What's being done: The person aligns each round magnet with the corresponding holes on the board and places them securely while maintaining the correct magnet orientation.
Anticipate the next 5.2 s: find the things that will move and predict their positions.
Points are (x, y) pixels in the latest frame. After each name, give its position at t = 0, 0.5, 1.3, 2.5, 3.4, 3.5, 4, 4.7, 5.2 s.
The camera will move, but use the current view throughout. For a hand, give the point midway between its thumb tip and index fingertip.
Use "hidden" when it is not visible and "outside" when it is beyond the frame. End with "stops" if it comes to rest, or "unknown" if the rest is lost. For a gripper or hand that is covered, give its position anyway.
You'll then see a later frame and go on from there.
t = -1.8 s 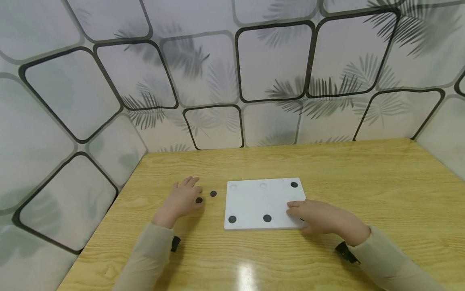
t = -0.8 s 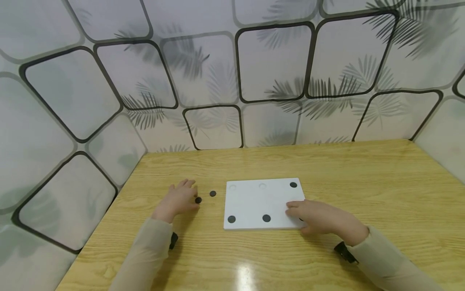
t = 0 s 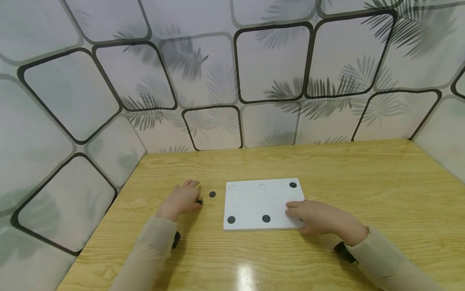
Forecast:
round black magnet: (199, 202) (198, 203) (202, 200) (222, 192) (232, 190) (234, 189) (241, 188) (256, 185) (262, 187)
left hand: (199, 204) (197, 206) (201, 203) (218, 196) (230, 193) (232, 192) (238, 192) (252, 188) (259, 188)

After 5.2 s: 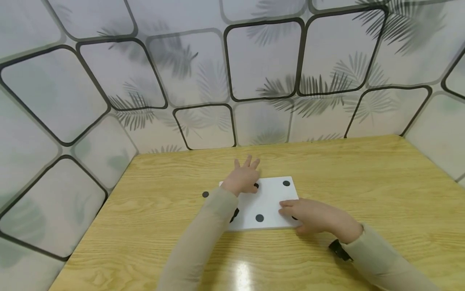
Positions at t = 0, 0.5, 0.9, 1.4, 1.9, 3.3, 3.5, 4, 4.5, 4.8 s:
left hand: (252, 188) (255, 185) (256, 185) (255, 185) (255, 185) (257, 184) (253, 185) (241, 187) (229, 189) (222, 190)

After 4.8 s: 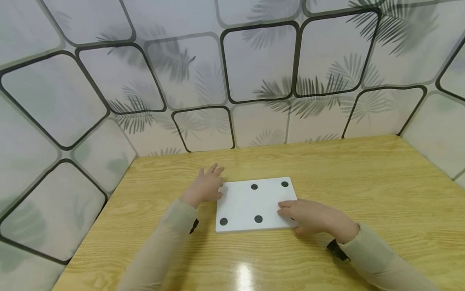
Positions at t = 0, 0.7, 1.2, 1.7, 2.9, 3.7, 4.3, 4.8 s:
round black magnet: (205, 196) (205, 196) (205, 196) (205, 195) (206, 195) (213, 191) (219, 189) (222, 188)
left hand: (221, 191) (208, 196) (205, 198) (203, 198) (204, 198) (211, 194) (217, 191) (221, 190)

